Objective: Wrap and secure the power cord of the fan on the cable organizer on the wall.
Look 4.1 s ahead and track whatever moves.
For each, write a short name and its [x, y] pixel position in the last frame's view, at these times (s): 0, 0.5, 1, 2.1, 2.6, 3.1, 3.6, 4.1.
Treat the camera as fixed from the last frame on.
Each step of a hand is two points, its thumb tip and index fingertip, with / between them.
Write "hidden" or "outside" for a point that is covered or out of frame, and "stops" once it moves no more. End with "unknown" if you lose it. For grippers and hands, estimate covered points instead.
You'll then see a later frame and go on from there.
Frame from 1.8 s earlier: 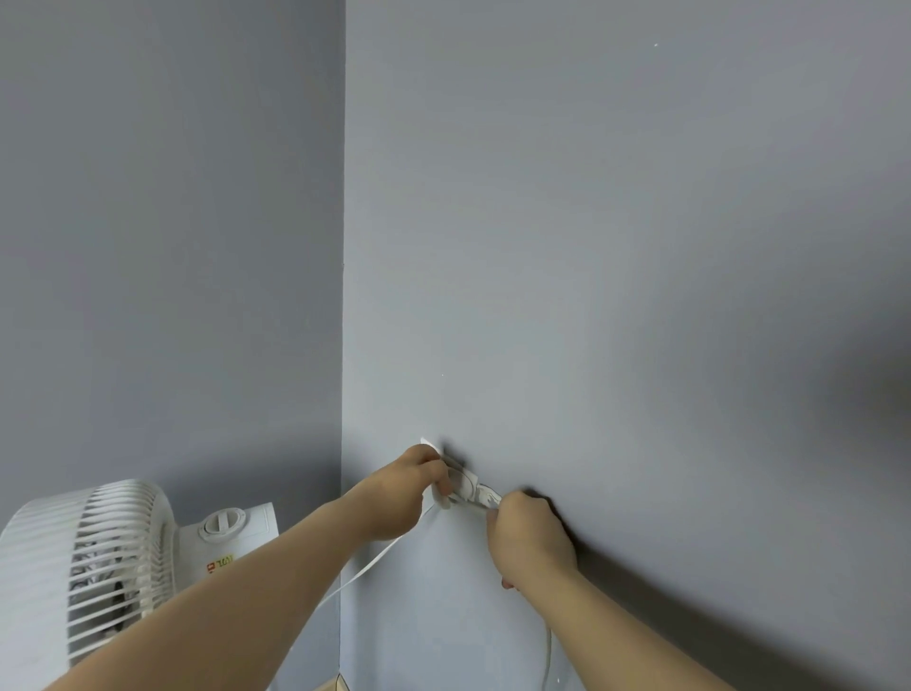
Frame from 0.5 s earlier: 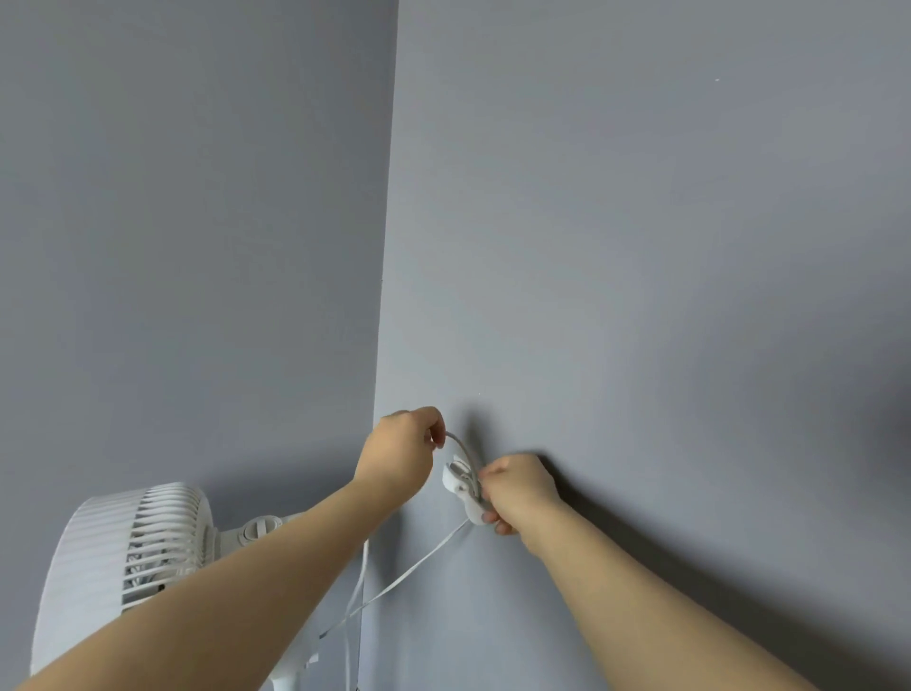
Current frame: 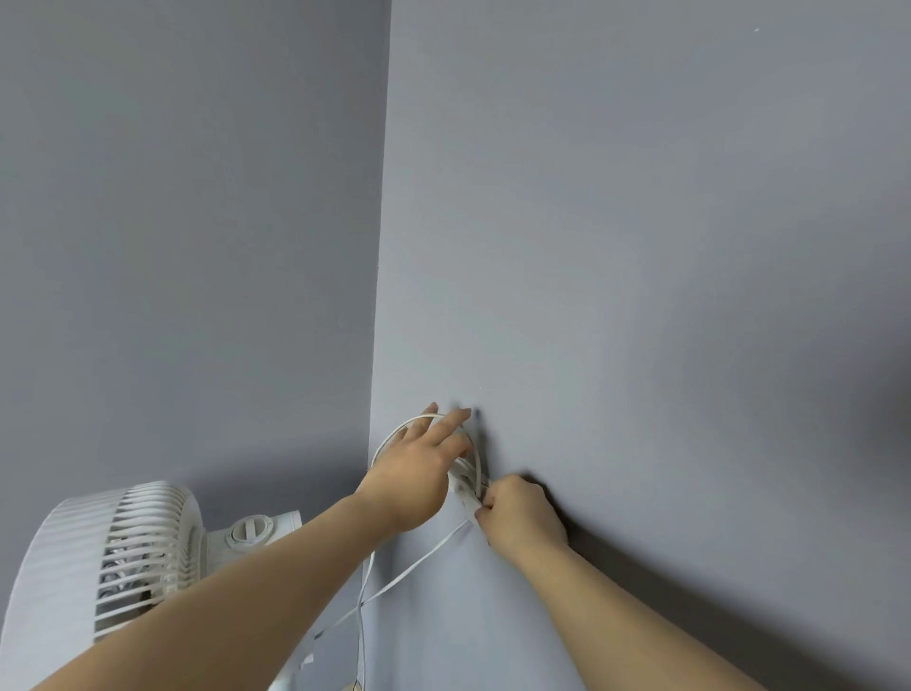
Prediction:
white fan power cord with plug: [474, 456] [469, 472] [471, 476] [448, 522] [487, 538] [497, 518] [503, 521] [503, 514]
left hand: [434, 450]/[467, 444] [432, 500]/[416, 471] [448, 445]/[427, 449] [449, 471]/[451, 511] [447, 467]/[477, 511] [464, 498]/[473, 516] [443, 507]/[486, 492] [444, 519]/[490, 492]
right hand: [482, 503]/[489, 509] [487, 502]/[487, 514] [488, 501]/[489, 517] [502, 505]/[497, 488] [493, 556]/[494, 542] [504, 547]/[500, 561] [548, 536]/[531, 527] [535, 506]/[534, 524]

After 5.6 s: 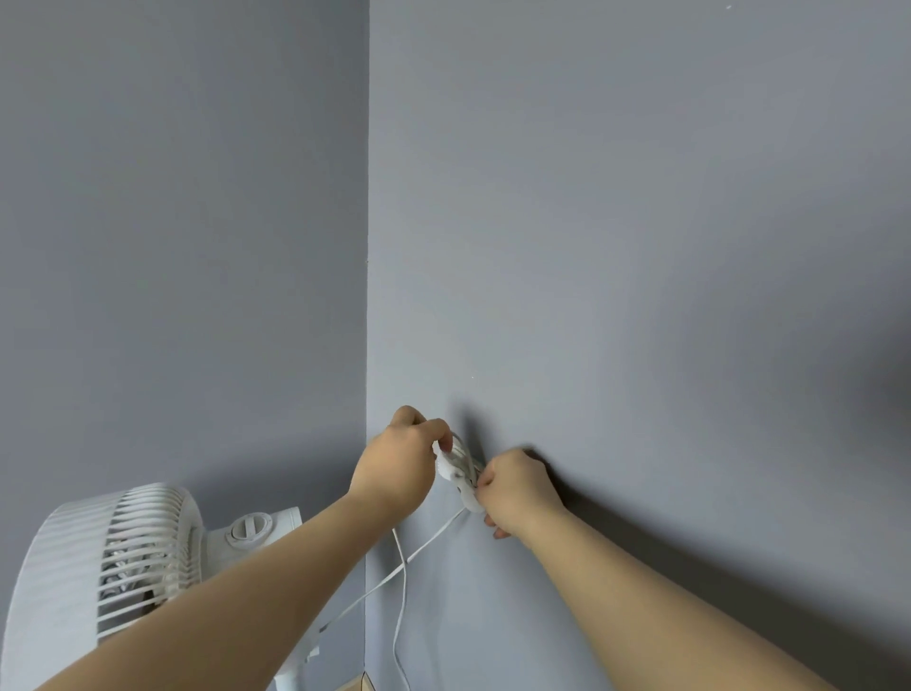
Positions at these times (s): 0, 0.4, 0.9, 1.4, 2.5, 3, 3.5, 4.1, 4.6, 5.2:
white fan power cord with plug: [464, 456] [465, 470] [461, 462] [462, 464] [451, 477] [451, 496] [481, 518] [503, 522] [508, 515] [503, 492]
left hand: [416, 441]/[446, 443] [472, 447]/[430, 432] [482, 458]/[442, 447] [475, 455]/[450, 449] [470, 450]/[420, 452] [451, 516]/[459, 507] [473, 520]/[483, 514] [453, 510]/[510, 472] [446, 512]/[492, 492] [460, 513]/[489, 497]
right hand: [483, 485]/[477, 493] [475, 476]/[484, 502] [475, 475]/[492, 492] [481, 483]/[487, 494] [492, 487]/[485, 490] [491, 485]/[489, 488] [494, 519]/[494, 532] [508, 532]/[516, 551] [551, 546]/[534, 531] [513, 497]/[508, 506]

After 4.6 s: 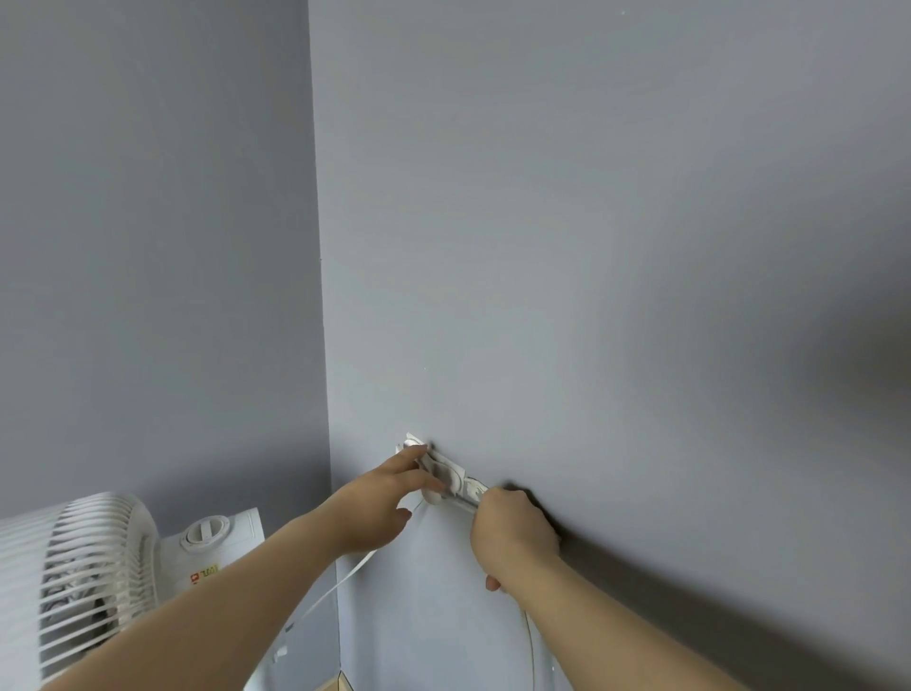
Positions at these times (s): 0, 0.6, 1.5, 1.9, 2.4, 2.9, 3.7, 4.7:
white fan power cord with plug: [463, 499] [454, 475] [421, 430] [429, 439] [422, 448] [427, 459] [419, 457] [408, 481]
left hand: [403, 500]/[448, 478] [417, 500]/[443, 483] [371, 422]/[388, 426] [390, 433]/[427, 421] [389, 415]/[388, 413] [425, 435]/[394, 453] [395, 434]/[396, 437] [402, 452]/[413, 476]
right hand: [503, 524]/[489, 513] [464, 479]/[458, 488] [453, 454]/[434, 455] [426, 469]/[449, 483] [451, 475]/[445, 478] [447, 473]/[443, 475] [443, 471]/[443, 478] [453, 475]/[447, 477]

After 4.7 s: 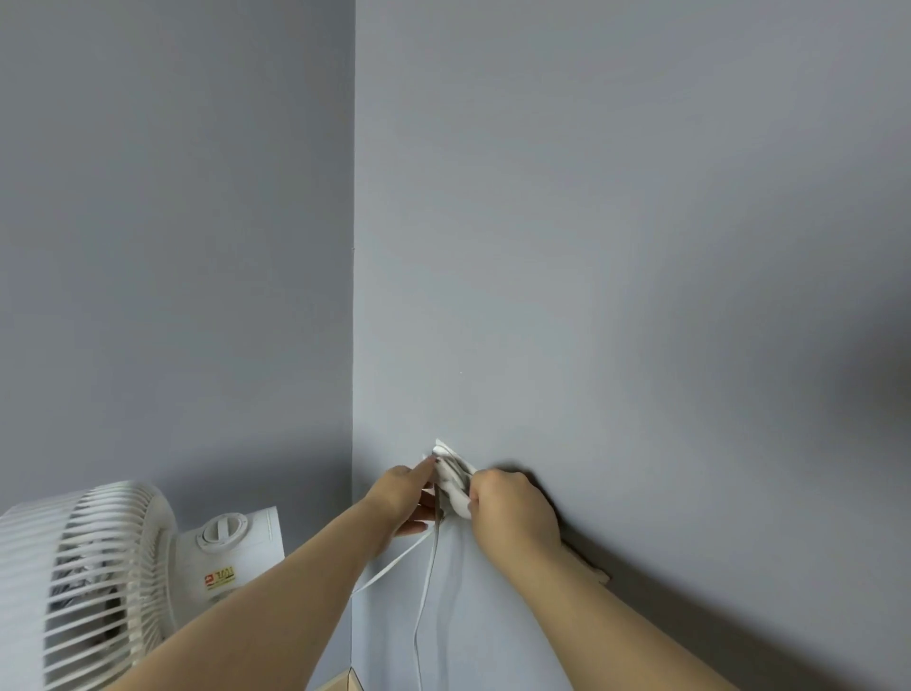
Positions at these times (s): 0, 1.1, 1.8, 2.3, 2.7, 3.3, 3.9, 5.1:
white fan power cord with plug: [437, 493] [466, 528] [490, 524] [494, 503] [472, 488] [443, 463] [450, 461] [457, 470]
left hand: [431, 461]/[442, 488] [455, 521]/[464, 528] [424, 515]/[478, 489] [462, 507]/[477, 484] [438, 467]/[442, 467] [434, 464]/[434, 465] [371, 452]/[415, 445] [442, 441]/[429, 458]
right hand: [487, 493]/[480, 493] [475, 568]/[472, 599] [535, 547]/[532, 532] [522, 488]/[520, 514] [475, 461]/[478, 476] [449, 464]/[450, 477] [500, 491]/[483, 492] [471, 497]/[473, 509]

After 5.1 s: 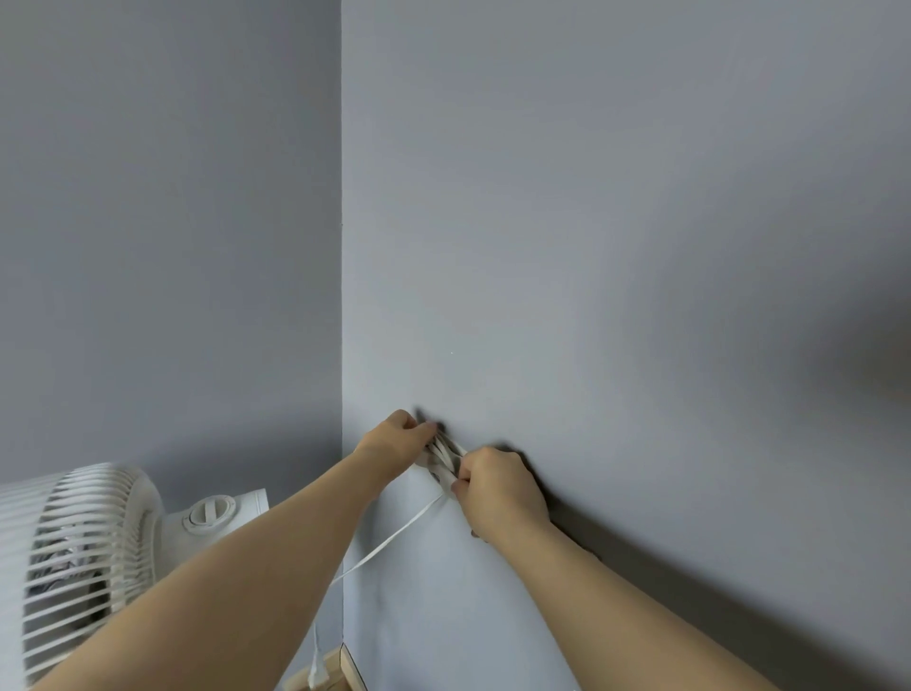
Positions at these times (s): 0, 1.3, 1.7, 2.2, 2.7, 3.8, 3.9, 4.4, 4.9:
white fan power cord with plug: [447, 450] [434, 488] [462, 505] [483, 508] [470, 478] [438, 448] [437, 444] [447, 443] [448, 445]
left hand: [432, 421]/[418, 439] [420, 509]/[440, 512] [443, 509]/[466, 503] [427, 498]/[481, 458] [418, 508]/[462, 471] [395, 418]/[425, 429] [387, 412]/[417, 422] [454, 448]/[448, 437] [438, 436]/[430, 429]
right hand: [461, 478]/[462, 489] [453, 505]/[461, 534] [488, 572]/[479, 593] [529, 540]/[519, 524] [507, 457]/[495, 472] [477, 456]/[477, 463] [488, 467]/[474, 477] [461, 480]/[456, 494] [458, 481]/[454, 493]

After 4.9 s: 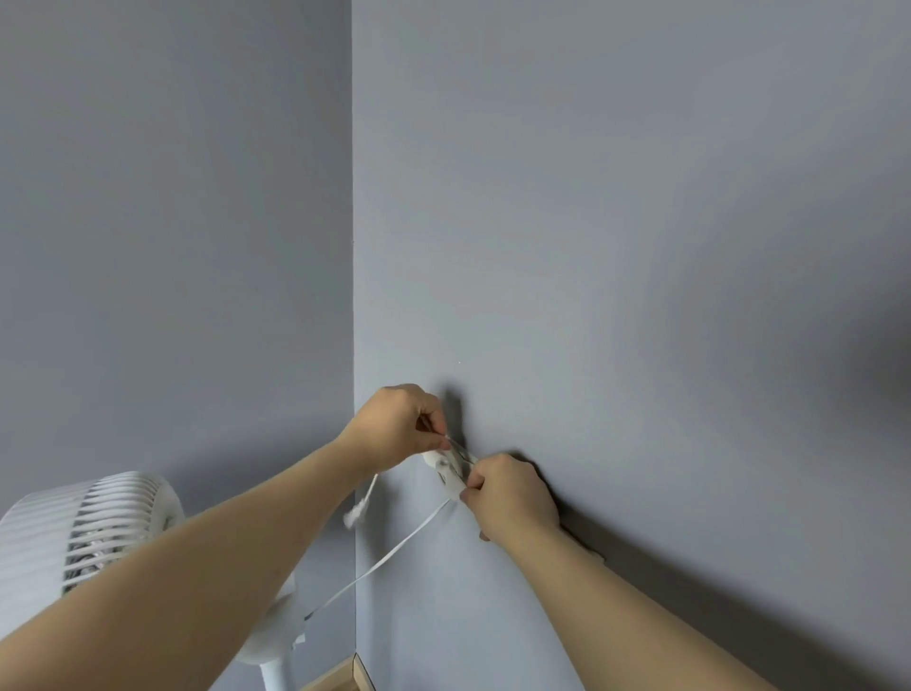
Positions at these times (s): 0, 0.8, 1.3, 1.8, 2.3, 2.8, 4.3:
white fan power cord with plug: [455, 452] [453, 451] [449, 455] [450, 465] [440, 487] [441, 494] [481, 485]
left hand: [446, 443]/[438, 436] [442, 430]/[442, 427] [422, 427]/[412, 436] [433, 484]/[423, 491] [431, 512]/[437, 505] [434, 516]/[439, 506] [445, 473]/[461, 447]
right hand: [465, 486]/[461, 498] [471, 485]/[476, 501] [468, 488]/[469, 499] [475, 488]/[473, 493] [469, 499]/[474, 499] [484, 520]/[471, 507] [506, 466]/[512, 477]

